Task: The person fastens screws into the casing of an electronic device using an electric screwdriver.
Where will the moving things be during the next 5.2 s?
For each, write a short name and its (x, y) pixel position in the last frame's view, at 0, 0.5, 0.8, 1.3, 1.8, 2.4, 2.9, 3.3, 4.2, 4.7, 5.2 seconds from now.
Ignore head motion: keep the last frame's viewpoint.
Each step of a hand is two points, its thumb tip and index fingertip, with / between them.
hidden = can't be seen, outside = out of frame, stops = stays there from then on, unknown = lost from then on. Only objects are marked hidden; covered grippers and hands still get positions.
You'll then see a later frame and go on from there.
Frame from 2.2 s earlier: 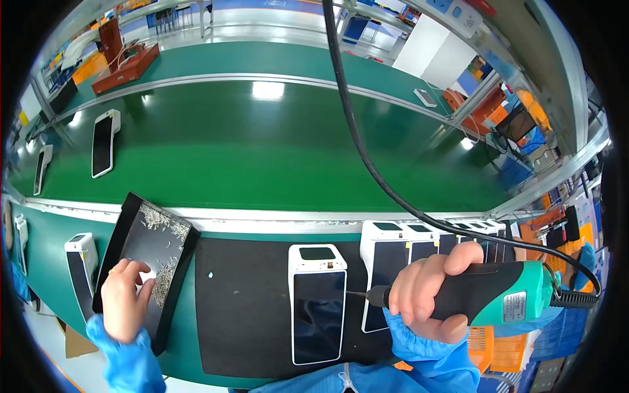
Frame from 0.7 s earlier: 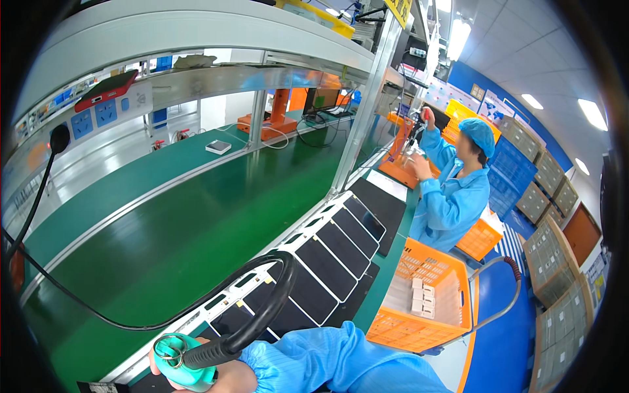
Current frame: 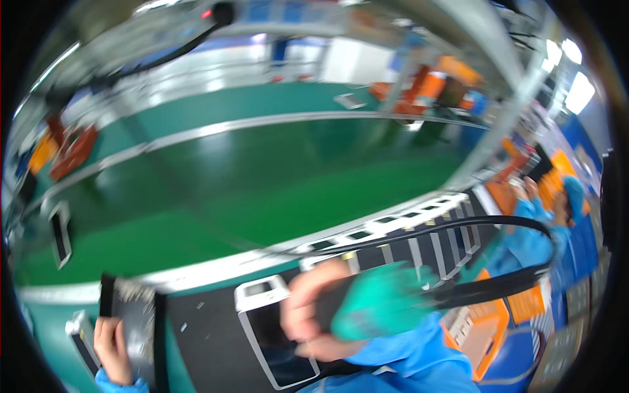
green and black electric screwdriver: (371, 305) (346, 325) (347, 322) (347, 342) (315, 327) (279, 318) (272, 329) (255, 327) (446, 287) (428, 301) (383, 303)
white handheld payment terminal: (275, 332) (275, 332) (275, 332) (275, 332) (275, 332) (275, 332) (275, 332) (275, 332) (186, 213) (160, 224) (160, 224)
white handheld payment terminal: (287, 286) (287, 286) (287, 286) (287, 286) (287, 286) (287, 286) (287, 286) (287, 286) (287, 286) (318, 312) (296, 328)
left hand: (117, 329)/(119, 328) (269, 353)/(261, 345) (275, 354)/(268, 347) (284, 351)/(277, 347) (266, 349)/(250, 328) (280, 358)/(270, 328) (283, 358)/(274, 327) (281, 358)/(272, 329) (175, 213)/(165, 195) (319, 324)/(314, 332) (149, 322)/(145, 309)
right hand: (298, 351)/(298, 314) (362, 372)/(330, 315) (354, 371)/(324, 312) outside/(286, 363) (294, 375)/(296, 303) (263, 354)/(265, 289) (248, 361)/(250, 304) (216, 343)/(224, 302) (453, 304)/(440, 264) (430, 330)/(418, 276) (381, 330)/(372, 283)

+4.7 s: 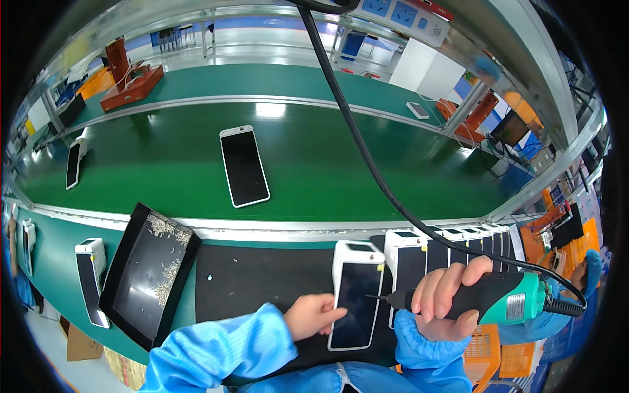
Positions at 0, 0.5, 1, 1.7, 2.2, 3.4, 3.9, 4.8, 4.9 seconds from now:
green and black electric screwdriver: (477, 299) (439, 292) (442, 290) (457, 309) (454, 311) (451, 294) (433, 289) (426, 283) (425, 279)
white handheld payment terminal: (356, 296) (323, 308) stops
left hand: (344, 311)/(336, 318) (170, 266)/(169, 252) (162, 278)/(159, 276) (319, 334)/(316, 325) (324, 333)/(322, 326) (344, 322)/(344, 304) (320, 342)/(324, 316) stops
right hand: (475, 325)/(471, 275) (434, 317)/(430, 272) (427, 322)/(427, 269) (462, 353)/(454, 297) (438, 357)/(432, 306) (426, 337)/(424, 278) (397, 321)/(415, 266) (369, 308)/(395, 265) (375, 296)/(396, 258)

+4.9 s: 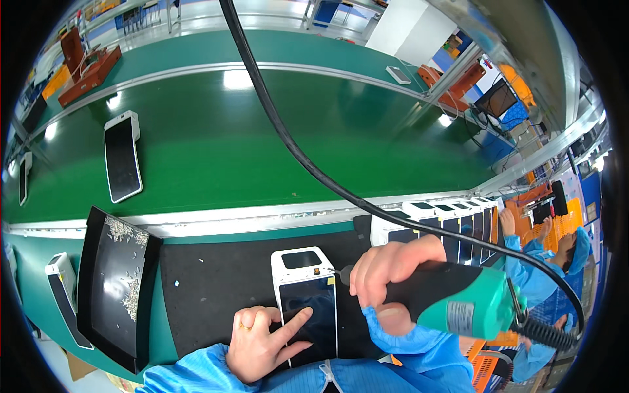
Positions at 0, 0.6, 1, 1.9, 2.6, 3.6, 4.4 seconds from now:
green and black electric screwdriver: (442, 297) (393, 277) (399, 282) (484, 310) (448, 303) (421, 306) (479, 290)
left hand: (305, 345)/(306, 317) (128, 279)/(134, 259) (116, 266)/(111, 261) (316, 332)/(310, 325) (303, 336)/(302, 304) (303, 338)/(304, 306) (133, 314)/(133, 310)
right hand: (379, 322)/(402, 266) (360, 318)/(376, 248) (372, 326)/(394, 247) (489, 358)/(469, 301) (403, 354)/(423, 276) (325, 325)/(355, 274) (469, 330)/(444, 265)

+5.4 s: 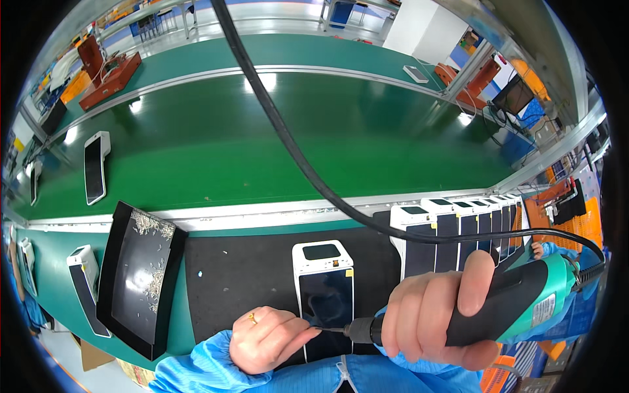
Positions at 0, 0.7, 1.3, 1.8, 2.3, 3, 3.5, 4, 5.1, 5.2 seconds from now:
green and black electric screwdriver: (482, 309) (470, 321) (431, 317) (402, 314) (390, 314) (463, 296) (537, 302) (534, 297) (496, 299) (493, 300)
white handheld payment terminal: (325, 295) (325, 295) (325, 295) (325, 295) (325, 295) (326, 304) (296, 212) (215, 139) (201, 140) (201, 140)
left hand: (311, 331)/(304, 326) (326, 334)/(318, 327) (309, 330)/(294, 321) (316, 329)/(305, 322) (317, 330)/(306, 324) (317, 329)/(305, 323) (264, 217)/(261, 222) (189, 134)/(182, 126) (267, 326)/(260, 312) (189, 273)/(183, 273)
right hand: (493, 359)/(471, 296) (425, 391)/(418, 343) (393, 366)/(409, 279) (358, 361)/(374, 278) (330, 362)/(338, 291) (426, 330)/(433, 248) (538, 337)/(540, 276) (522, 332)/(527, 272) (468, 348)/(477, 278) (461, 350)/(471, 279)

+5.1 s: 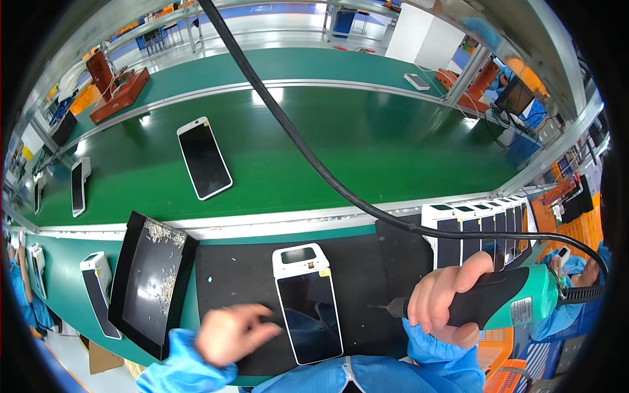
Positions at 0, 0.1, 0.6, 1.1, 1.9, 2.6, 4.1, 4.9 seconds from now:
green and black electric screwdriver: (486, 300) (482, 301) (475, 292) (480, 306) (445, 326) (442, 332) (398, 295) (444, 291)
left hand: (270, 331)/(264, 318) (195, 281)/(190, 280) (169, 266)/(166, 265) (210, 316)/(211, 318) (314, 327)/(312, 317) (324, 326)/(323, 312) (305, 335)/(303, 300) (171, 285)/(168, 271)
right hand: (458, 349)/(466, 279) (451, 350)/(459, 280) (415, 343)/(417, 274) (390, 357)/(409, 291) outside/(422, 326) (389, 374)/(375, 341) (329, 323)/(352, 263) (414, 339)/(410, 254)

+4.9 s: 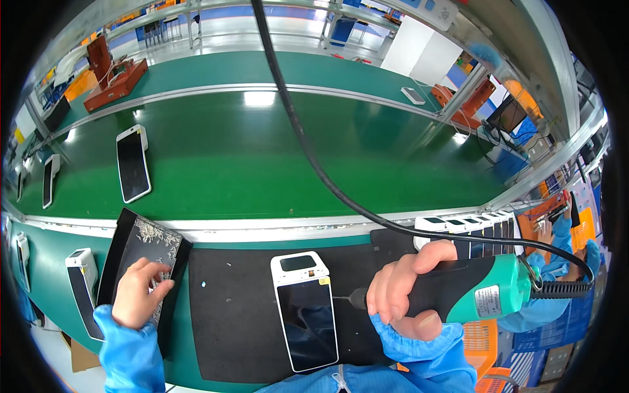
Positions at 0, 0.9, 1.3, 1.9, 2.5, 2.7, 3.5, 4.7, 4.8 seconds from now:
green and black electric screwdriver: (454, 291) (447, 294) (450, 321) (443, 318) (420, 309) (401, 303) (382, 294) (239, 227) (253, 231)
left hand: (166, 286)/(164, 271) (145, 272)/(142, 270) (303, 340)/(297, 335) (313, 342)/(308, 334) (296, 327)/(287, 297) (299, 336)/(294, 299) (301, 335)/(297, 298) (221, 299)/(215, 289) (226, 291)/(219, 276)
right hand: (430, 334)/(422, 259) (427, 339)/(419, 269) (449, 373)/(444, 308) (438, 367)/(422, 311) (390, 358)/(406, 275) (365, 347)/(383, 268) (314, 329)/(338, 268) (196, 253)/(201, 213) (197, 261)/(207, 219)

